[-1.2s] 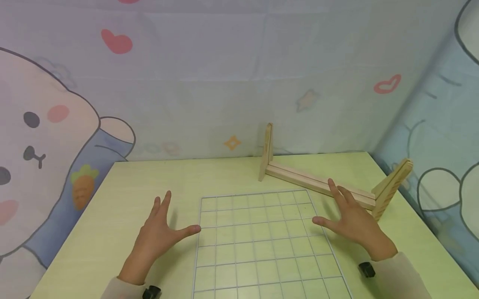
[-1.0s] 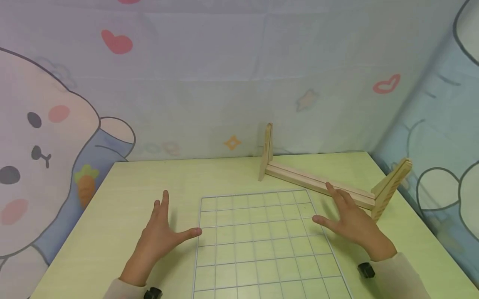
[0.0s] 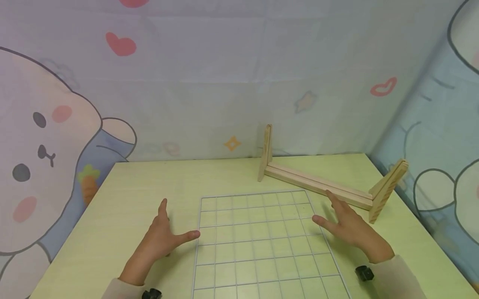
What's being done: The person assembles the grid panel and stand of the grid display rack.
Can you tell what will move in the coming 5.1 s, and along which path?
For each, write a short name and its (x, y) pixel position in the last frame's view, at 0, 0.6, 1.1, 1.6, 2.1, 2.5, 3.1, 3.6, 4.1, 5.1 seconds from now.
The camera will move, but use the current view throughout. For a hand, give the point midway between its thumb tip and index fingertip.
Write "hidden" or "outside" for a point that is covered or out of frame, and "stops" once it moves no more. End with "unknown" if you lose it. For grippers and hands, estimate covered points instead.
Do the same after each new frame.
white wire grid panel: (263, 249) (263, 249) (263, 249) (263, 249) (262, 247) (264, 247) (267, 245) (264, 234) (263, 230) (264, 228)
left hand: (182, 212) (189, 221) (201, 234) (207, 232) (206, 227) (206, 226) (206, 218) (203, 210) (203, 207) (211, 201)
right hand: (314, 199) (311, 212) (308, 226) (301, 225) (303, 217) (306, 214) (308, 212) (309, 206) (310, 204) (313, 199)

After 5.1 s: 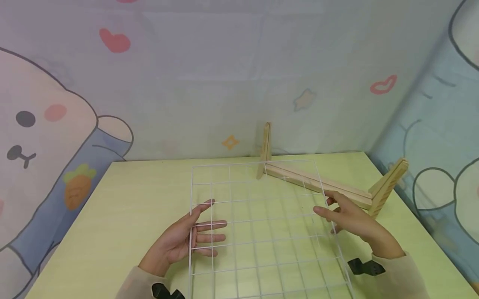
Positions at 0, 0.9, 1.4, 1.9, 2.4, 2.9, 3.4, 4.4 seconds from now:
white wire grid panel: (262, 228) (269, 224) (266, 218) (267, 218) (267, 217) (267, 217) (267, 217) (276, 200)
left hand: (208, 201) (212, 194) (210, 191) (212, 192) (211, 191) (212, 191) (212, 191) (207, 190)
right hand: (311, 198) (300, 204) (277, 211) (260, 213) (250, 219) (249, 219) (247, 218) (261, 202)

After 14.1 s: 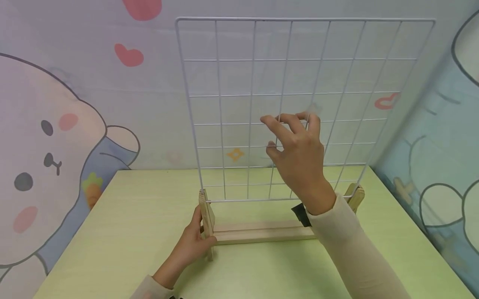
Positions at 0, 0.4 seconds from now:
white wire grid panel: (293, 122) (291, 139)

